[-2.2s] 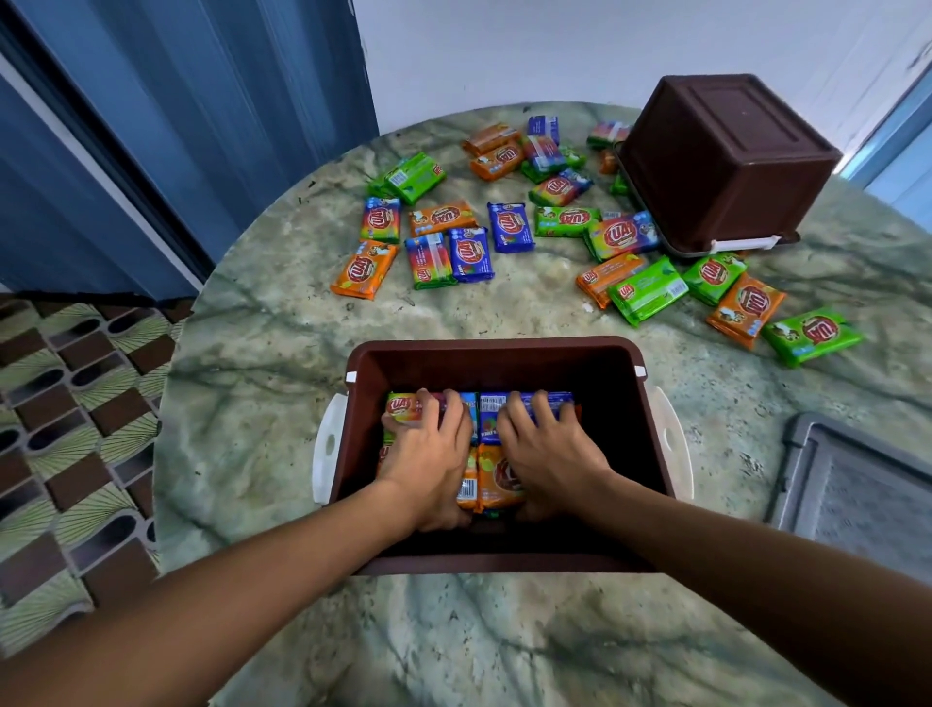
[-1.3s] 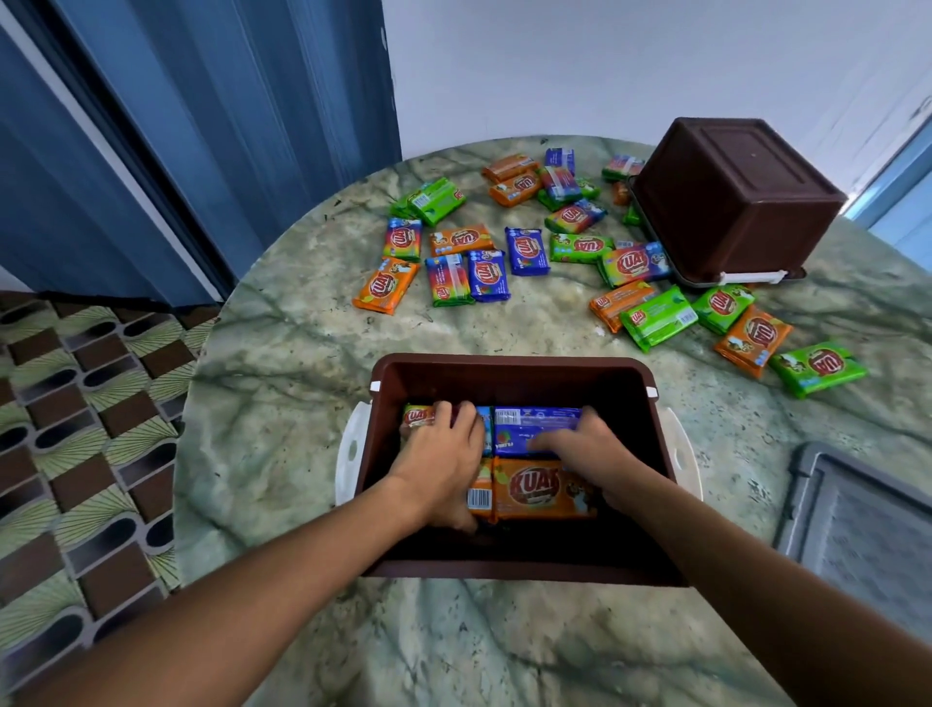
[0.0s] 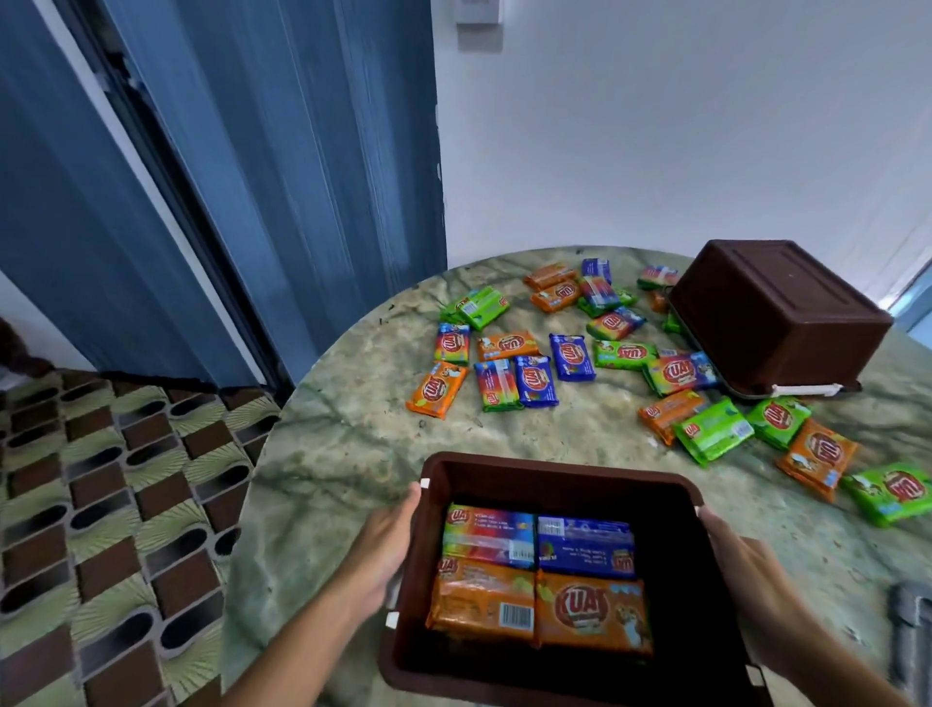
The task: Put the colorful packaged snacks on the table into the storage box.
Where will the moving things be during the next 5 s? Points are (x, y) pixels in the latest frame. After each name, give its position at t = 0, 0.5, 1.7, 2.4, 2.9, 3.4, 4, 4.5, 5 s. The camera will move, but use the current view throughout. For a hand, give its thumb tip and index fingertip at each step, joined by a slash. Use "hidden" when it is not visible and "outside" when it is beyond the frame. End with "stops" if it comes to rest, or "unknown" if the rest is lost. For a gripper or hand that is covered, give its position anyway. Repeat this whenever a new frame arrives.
brown storage box with white latches: (561, 583) (454, 477) stops
orange snack packet: (437, 389) (437, 389) (437, 389) (440, 389) (431, 339) (419, 432) (403, 423) stops
rainbow snack packet: (498, 383) (498, 383) (498, 383) (491, 387) (491, 358) (465, 443) (476, 441) stops
rainbow snack packet: (453, 343) (453, 343) (453, 343) (453, 343) (453, 343) (453, 343) (452, 344) (451, 364) (402, 429)
blue snack packet: (534, 380) (534, 380) (534, 380) (534, 380) (534, 380) (534, 380) (534, 380) (523, 374) (470, 428)
left hand: (417, 485)/(447, 517) (347, 391)/(370, 411) (361, 369)/(362, 380) (458, 394)/(440, 374) (415, 362)/(436, 325) (394, 432)/(400, 426) (443, 330)/(457, 327) (438, 368)/(452, 343) (389, 453)/(396, 417)
right hand: (699, 510)/(662, 550) (561, 412)/(542, 445) (564, 404)/(571, 389) (471, 393)/(498, 373) (484, 386)/(490, 348) (482, 478)/(480, 453) (520, 341)/(525, 347) (517, 388)/(539, 363) (470, 461)/(473, 399)

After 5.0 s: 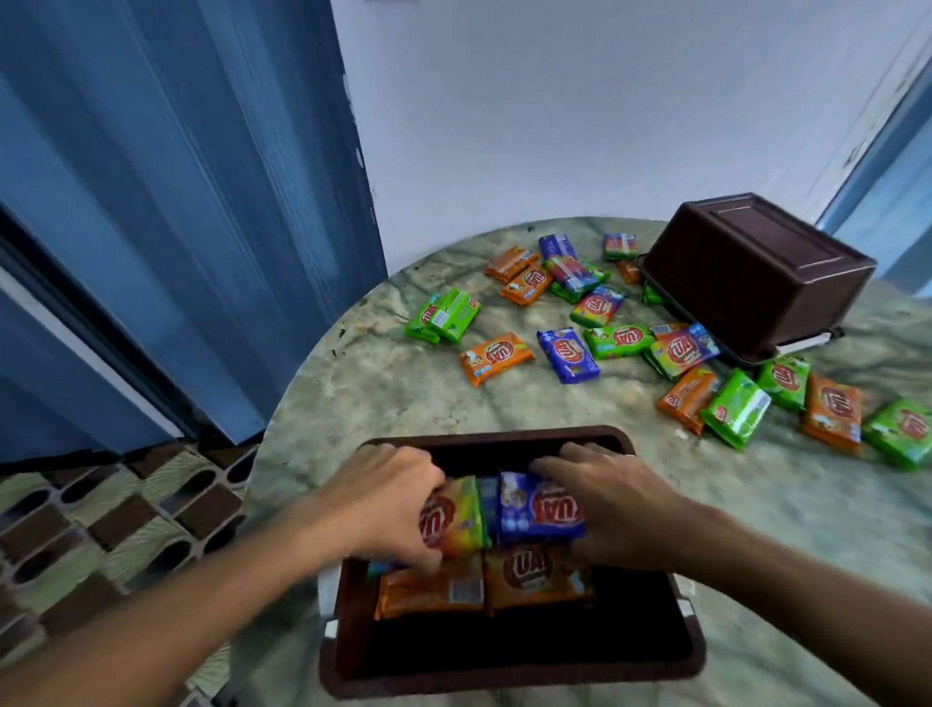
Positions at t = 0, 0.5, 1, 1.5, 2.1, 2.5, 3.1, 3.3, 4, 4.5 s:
brown storage box with white latches: (507, 561) (507, 561) (507, 561) (507, 561) (499, 555) (510, 508) (530, 482) stops
orange snack packet: (429, 501) (429, 501) (429, 501) (429, 501) (429, 501) (452, 448) (476, 433) (476, 433) hidden hidden
rainbow snack packet: (524, 499) (524, 499) (524, 499) (524, 499) (524, 499) (542, 465) (555, 437) (555, 437) (555, 437) hidden
rainbow snack packet: (441, 519) (450, 570) (398, 562) (439, 575) (439, 575) (439, 498) (464, 473) stops
blue snack packet: (545, 507) (513, 569) (534, 566) (527, 575) (527, 575) (537, 518) (555, 490) stops
orange snack packet: (497, 356) (497, 356) (497, 356) (497, 356) (497, 356) (497, 356) (508, 351) (510, 352) (482, 409) (490, 421)
blue snack packet: (568, 354) (568, 354) (568, 354) (568, 354) (568, 354) (568, 354) (560, 354) (559, 353) (598, 429) (545, 433)
left hand: (443, 565)/(429, 505) (442, 579)/(449, 529) (510, 603)/(477, 483) (451, 610)/(453, 477) (362, 466)/(368, 488) (404, 391)/(422, 423) (501, 357)/(503, 336) (501, 374)/(500, 342) (453, 419)/(488, 393) (483, 432)/(489, 405)
right hand: (548, 545)/(519, 456) (528, 579)/(504, 548) (551, 477)/(537, 501) (530, 583)/(500, 484) (618, 429)/(631, 432) (640, 429)/(616, 466) (559, 354)/(568, 347) (552, 373)/(574, 353) (611, 463)/(589, 401) (553, 443)/(554, 428)

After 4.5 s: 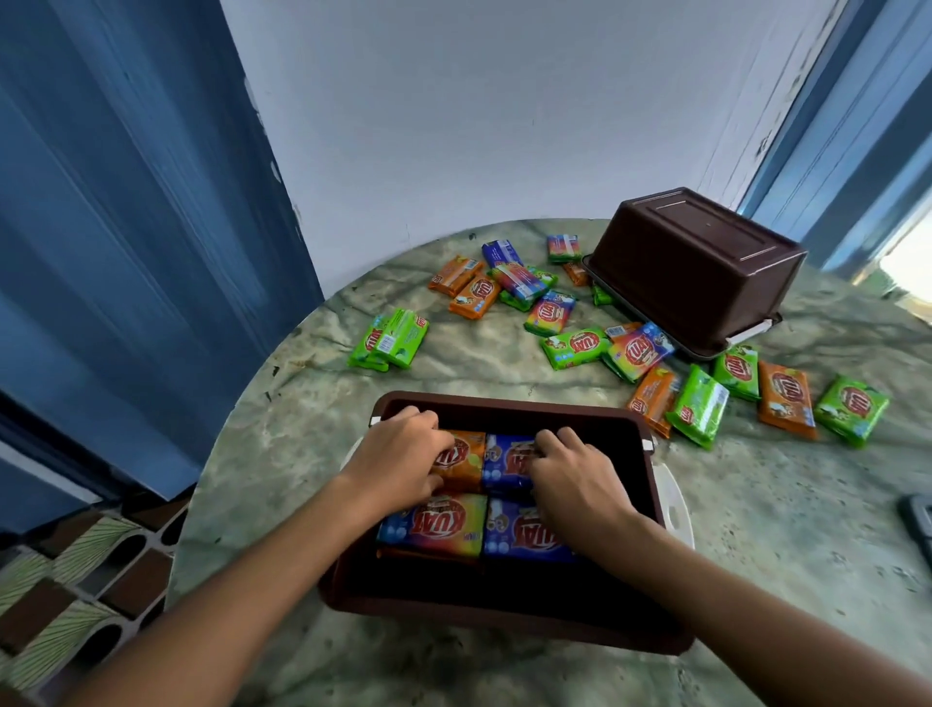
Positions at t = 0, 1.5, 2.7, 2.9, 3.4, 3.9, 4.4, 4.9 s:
brown storage box with white latches: (510, 518) (480, 484) (405, 443) stops
rainbow snack packet: (433, 523) (404, 505) (337, 480) (337, 480) (337, 480) (337, 480) hidden hidden
blue snack packet: (527, 531) (507, 498) (439, 464) (439, 464) (439, 464) (439, 464) hidden hidden
orange snack packet: (454, 458) (399, 446) (330, 416) stops
blue snack packet: (515, 462) (494, 438) (413, 403) stops
green snack packet: (370, 343) (370, 343) (370, 343) (368, 361) (379, 349) (374, 319) (343, 467) (350, 465)
green snack packet with barcode: (400, 337) (400, 337) (400, 337) (397, 342) (432, 351) (433, 319) (414, 455) (413, 453)
left hand: (449, 474)/(451, 441) (337, 434)/(357, 459) (360, 331)/(357, 299) (380, 371)/(372, 326) (394, 358)/(384, 323) (348, 324)/(384, 292) (320, 490)/(361, 438) (344, 491)/(352, 441)
right hand: (527, 477)/(525, 459) (565, 390)/(562, 413) (393, 313)/(371, 283) (414, 349)/(383, 318) (451, 357)/(427, 332) (456, 324)/(427, 289) (432, 479)/(420, 426) (437, 457)/(418, 430)

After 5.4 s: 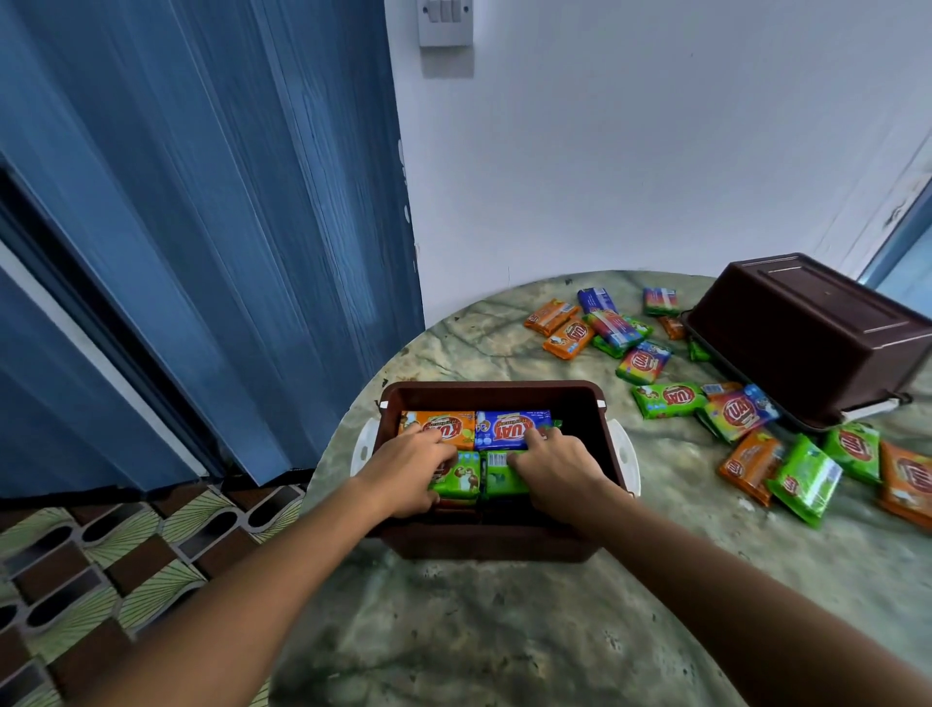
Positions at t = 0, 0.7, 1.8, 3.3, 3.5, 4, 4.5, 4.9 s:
brown storage box with white latches: (492, 466) (492, 466) (492, 470) (785, 627) stops
orange snack packet: (438, 429) (438, 429) (445, 430) (833, 604) stops
blue snack packet: (513, 429) (513, 429) (520, 433) (812, 578) stops
green snack packet: (456, 475) (456, 475) (439, 475) (701, 594) (696, 607) (695, 598) (706, 595) (682, 608)
green snack packet with barcode: (505, 472) (504, 474) (532, 479) (795, 635) (782, 640) (797, 641) (786, 634) (767, 649)
left hand: (444, 494)/(455, 456) (445, 493)/(458, 452) (385, 414)/(398, 439) (724, 628)/(719, 574) (673, 665)/(707, 589) (699, 637)/(717, 577) (704, 642)/(732, 571) (688, 673)/(731, 561)
right hand: (530, 477)/(516, 453) (530, 476)/(518, 454) (609, 414)/(600, 458) (827, 670)/(803, 627) (803, 695)/(793, 614) (814, 689)/(799, 619) (806, 690)/(778, 583) outside/(781, 605)

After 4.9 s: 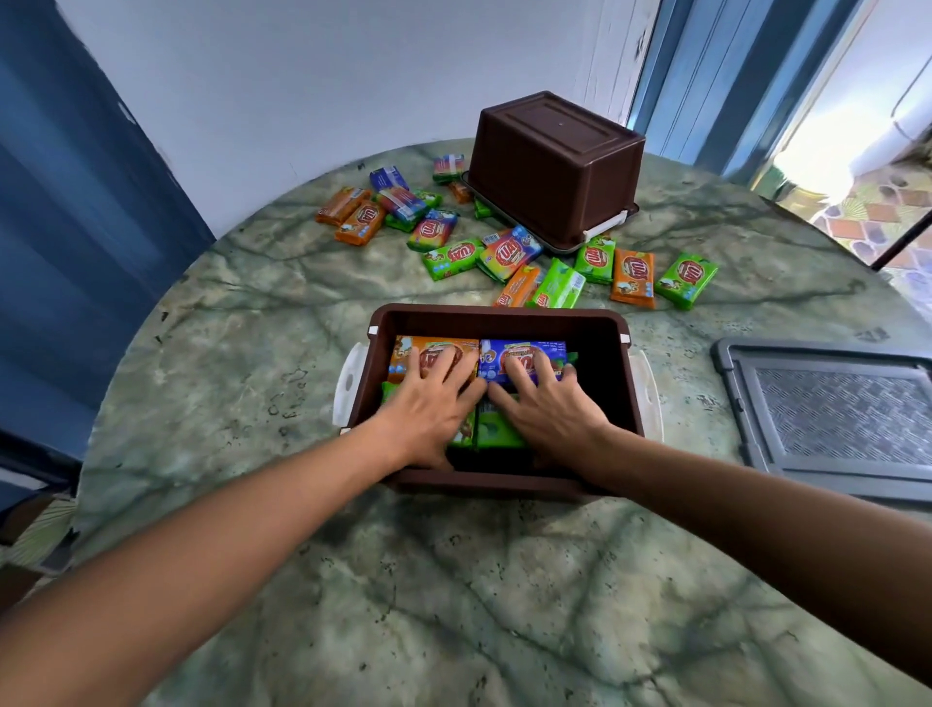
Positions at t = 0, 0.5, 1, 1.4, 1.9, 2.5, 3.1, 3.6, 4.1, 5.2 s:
green snack packet with barcode: (502, 424) (499, 416) (499, 411) (504, 398) (507, 407) (500, 417) (507, 407) stops
left hand: (454, 464)/(476, 370) (450, 454)/(480, 366) (450, 456)/(478, 355) (451, 438)/(482, 360) (446, 443)/(479, 358) (443, 466)/(471, 358) (450, 467)/(476, 355) (461, 418)/(477, 364) (455, 470)/(486, 353) (381, 325)/(383, 346)
right hand: (546, 458)/(517, 391) (536, 451)/(511, 381) (527, 469)/(496, 365) (503, 411)/(483, 366) (514, 438)/(490, 368) (527, 459)/(503, 375) (521, 417)/(518, 399) (505, 396)/(496, 375) (507, 458)/(489, 374) (565, 344)/(541, 367)

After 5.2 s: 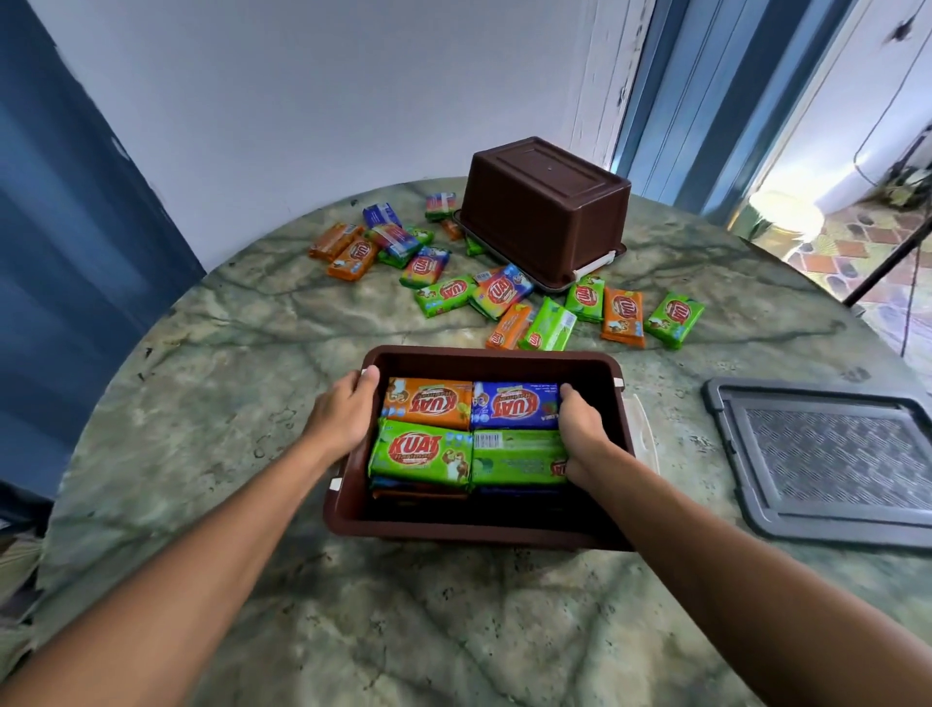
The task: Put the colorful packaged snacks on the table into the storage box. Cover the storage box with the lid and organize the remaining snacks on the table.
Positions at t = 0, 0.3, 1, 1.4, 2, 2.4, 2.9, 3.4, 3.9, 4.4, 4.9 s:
gray plastic lid: (830, 458) (830, 458) (830, 458) (830, 458) (830, 458) (830, 458) (830, 458) (830, 458) (830, 458) (802, 465) (773, 412)
left hand: (372, 366)/(373, 386) (376, 365)/(363, 365) (439, 437)/(423, 386) (456, 484)/(428, 399) (444, 492)/(428, 403) (422, 504)/(425, 405) (441, 461)/(439, 420) (446, 521)/(451, 420) (678, 414)/(679, 354) (793, 470)/(733, 416) (764, 410)/(718, 371)
right hand: (557, 386)/(533, 408) (530, 384)/(513, 409) (553, 377)/(520, 408) (566, 361)/(537, 394) (551, 398)/(517, 424) (505, 451)/(545, 409) (480, 435)/(469, 403) (488, 507)/(469, 396) (665, 388)/(653, 339) outside/(929, 438) outside

